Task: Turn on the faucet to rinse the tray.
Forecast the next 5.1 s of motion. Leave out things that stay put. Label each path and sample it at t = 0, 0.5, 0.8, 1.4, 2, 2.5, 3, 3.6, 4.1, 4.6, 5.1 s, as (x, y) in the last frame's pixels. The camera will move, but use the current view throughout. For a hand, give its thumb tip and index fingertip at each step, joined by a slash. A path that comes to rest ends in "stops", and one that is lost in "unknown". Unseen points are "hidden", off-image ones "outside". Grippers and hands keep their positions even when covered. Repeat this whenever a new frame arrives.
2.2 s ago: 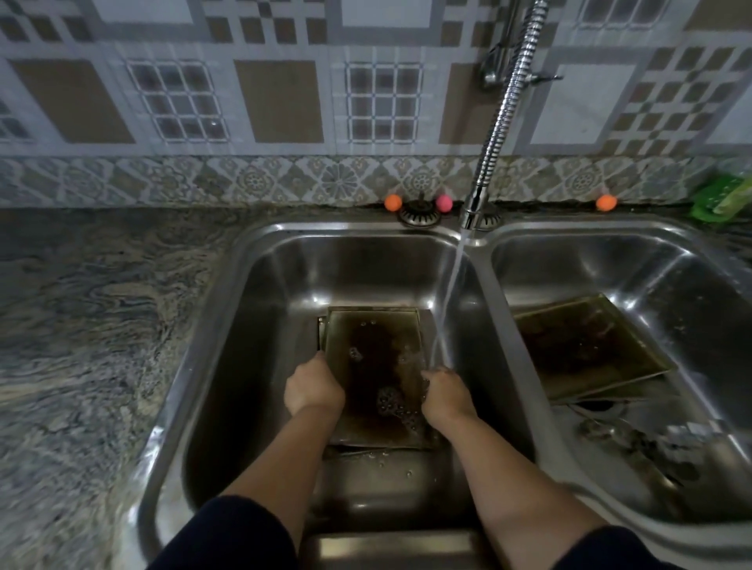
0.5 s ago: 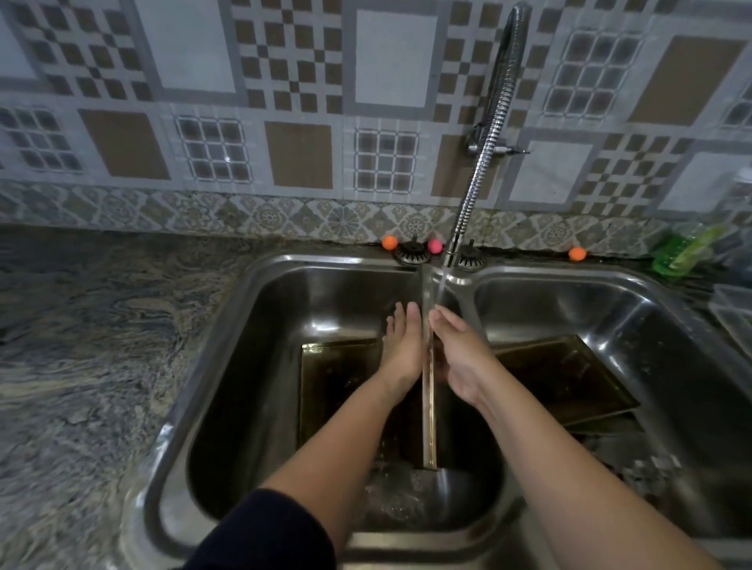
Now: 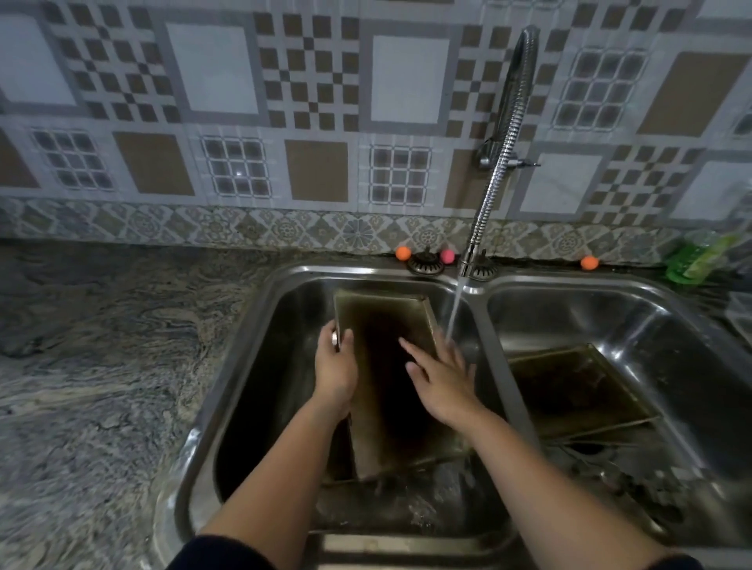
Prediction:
tarnished metal baking tray: (394, 385) (441, 367) (470, 334) (560, 293) (611, 376) (581, 391) stops
tarnished metal baking tray: (340, 452) (340, 452) (340, 452) (340, 452) (340, 452) (340, 452) (340, 452) (370, 403) (385, 389) (448, 397) (440, 342)
left hand: (345, 329)/(347, 317) (405, 330)/(386, 304) (478, 341)/(449, 312) (503, 342)/(474, 316) (532, 361)/(496, 332) (514, 369)/(496, 331) (508, 363)/(491, 336) (386, 425)/(375, 392) (410, 401)/(402, 375) (448, 356)/(435, 337) (388, 340)/(364, 302)
right hand: (408, 359)/(398, 336) (469, 351)/(470, 303) (501, 336)/(506, 285) (593, 287)/(605, 226) (645, 392)/(680, 373) (581, 413)/(610, 400) (542, 362)/(542, 352) (405, 412)/(416, 411) (425, 389)/(428, 376) (475, 365)/(475, 340) (493, 333)/(495, 304)

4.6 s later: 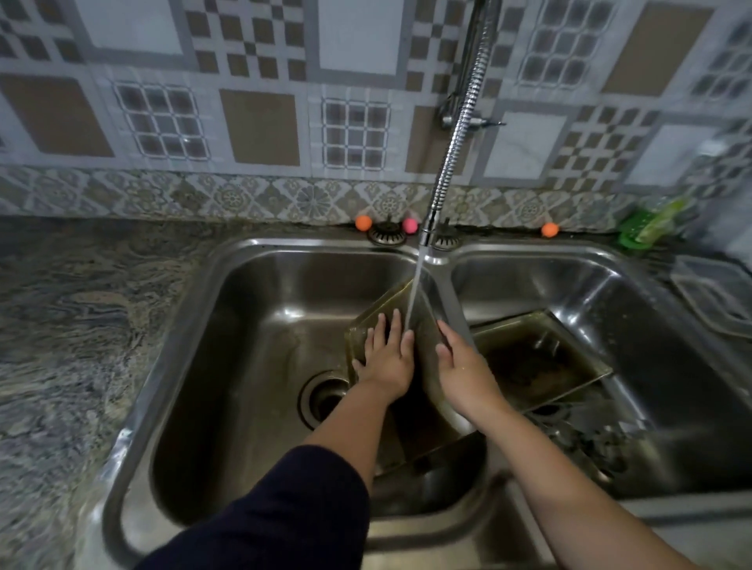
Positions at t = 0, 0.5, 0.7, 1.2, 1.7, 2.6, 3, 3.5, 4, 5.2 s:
tarnished metal baking tray: (409, 376) (398, 315) (394, 314) (394, 302) (404, 320) (381, 332) (310, 330) (347, 323) (458, 291) (525, 363)
left hand: (410, 331)/(398, 311) (347, 317)/(320, 277) (333, 310)/(333, 287) (344, 320)/(357, 292) (447, 307)/(444, 274) (409, 273)/(391, 268) (293, 284)/(283, 269) (275, 319)/(242, 304) (393, 312)/(380, 309) (473, 344)/(457, 303)
right hand: (438, 339)/(438, 313) (456, 306)/(458, 274) (452, 311)/(453, 280) (445, 268)/(429, 281) (453, 288)/(431, 278) (418, 305)/(403, 288) (329, 329)/(312, 325) (371, 349)/(414, 304) (497, 292)/(537, 233) (569, 373)/(593, 356)

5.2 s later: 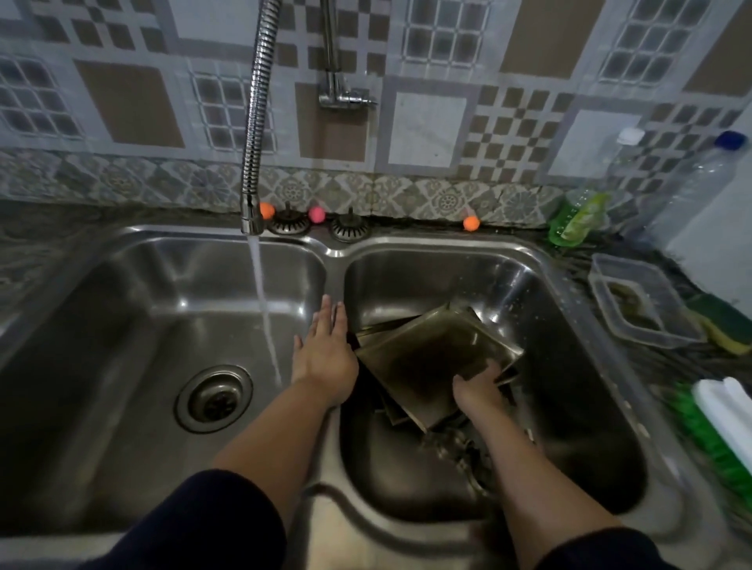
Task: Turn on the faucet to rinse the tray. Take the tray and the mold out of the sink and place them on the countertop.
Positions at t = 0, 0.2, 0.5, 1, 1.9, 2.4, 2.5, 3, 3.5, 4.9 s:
bunch of metal cookie cutters: (464, 449) (464, 449) (464, 449) (464, 449) (464, 449) (464, 449) (464, 449) (492, 458) (479, 447) (453, 343)
chrome faucet lever: (365, 100) (365, 100) (365, 100) (365, 100) (374, 83) stops
left hand: (346, 343)/(337, 298) (352, 342)/(338, 299) (323, 321)/(335, 294) (270, 164)/(256, 91) (266, 177)/(252, 99) (353, 302)/(326, 232) (392, 328)/(377, 273) (474, 471)/(465, 454) (461, 468)/(458, 414) (420, 337)/(421, 335)
right hand: (459, 377)/(492, 360) (456, 378)/(480, 362) (432, 320)/(447, 304) (379, 155)/(380, 137) (383, 48)/(381, 81) (435, 244)/(433, 271) (455, 285)/(453, 307) (495, 438)/(489, 417) (486, 481)/(479, 422) (453, 367)/(456, 326)

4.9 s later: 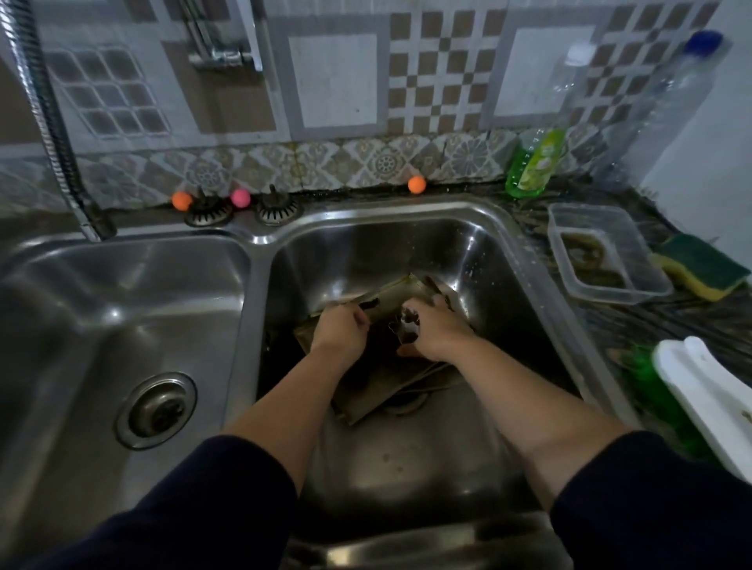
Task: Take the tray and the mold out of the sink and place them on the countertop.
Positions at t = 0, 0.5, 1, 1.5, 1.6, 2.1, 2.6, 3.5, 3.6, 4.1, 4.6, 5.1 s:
tarnished metal baking tray: (382, 350) (384, 349) (391, 357) (400, 373) (403, 368) (406, 336) (414, 296) (409, 149) (406, 124) (403, 61) (401, 64) (389, 30)
bunch of metal cookie cutters: (399, 324) (400, 327) (404, 327) (403, 334) (405, 329) (407, 296) (410, 258) (407, 113) (408, 90) (421, 37) (415, 35) (414, 19)
left hand: (363, 322)/(365, 319) (361, 293)/(349, 290) (374, 296)/(354, 294) (391, 343)/(351, 342) (391, 341)/(351, 334) (386, 315)/(336, 296) (388, 280)/(336, 266) (390, 171)/(328, 160) (388, 149)/(317, 133) (393, 83)/(282, 46) (383, 79)/(284, 3) (378, 71)/outside
right hand: (398, 350)/(403, 304) (417, 319)/(468, 305) (409, 318)/(449, 360) (414, 319)/(463, 310) (407, 324)/(458, 299) (408, 313)/(424, 286) (412, 265)/(426, 229) (406, 137)/(431, 73) (405, 120)/(429, 55) (416, 86)/outside (414, 75)/(442, 12) (416, 55)/outside

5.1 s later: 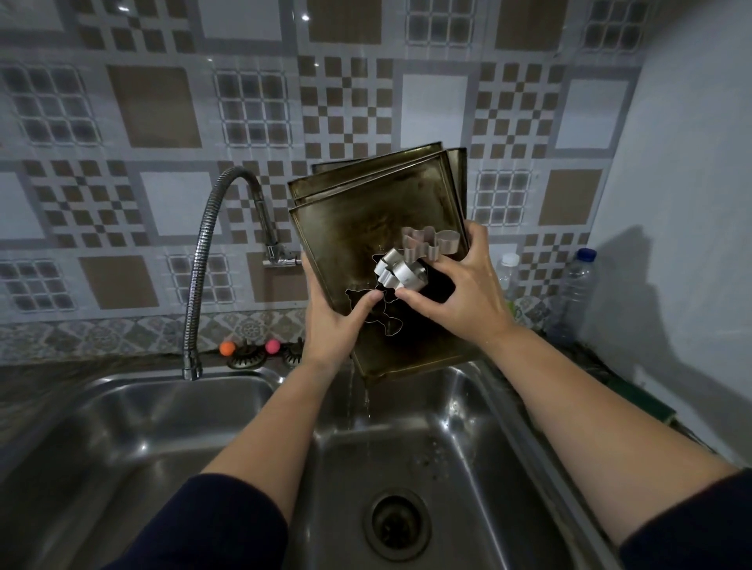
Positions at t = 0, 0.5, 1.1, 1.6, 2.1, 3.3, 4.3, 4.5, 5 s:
tarnished metal baking tray: (388, 266) (375, 248) (379, 248) (382, 259) (369, 264) outside hidden outside outside
bunch of metal cookie cutters: (399, 273) (393, 264) (395, 264) (396, 269) (384, 276) (350, 542) outside outside outside
left hand: (382, 291)/(304, 249) (377, 276)/(294, 238) (374, 277)/(289, 229) (375, 279)/(292, 226) (364, 287)/(278, 236) outside/(243, 516) unknown
right hand: (401, 290)/(411, 258) (392, 282)/(399, 227) (393, 280)/(402, 230) (395, 285)/(402, 233) (382, 293)/(391, 240) (383, 515)/(374, 488) unknown

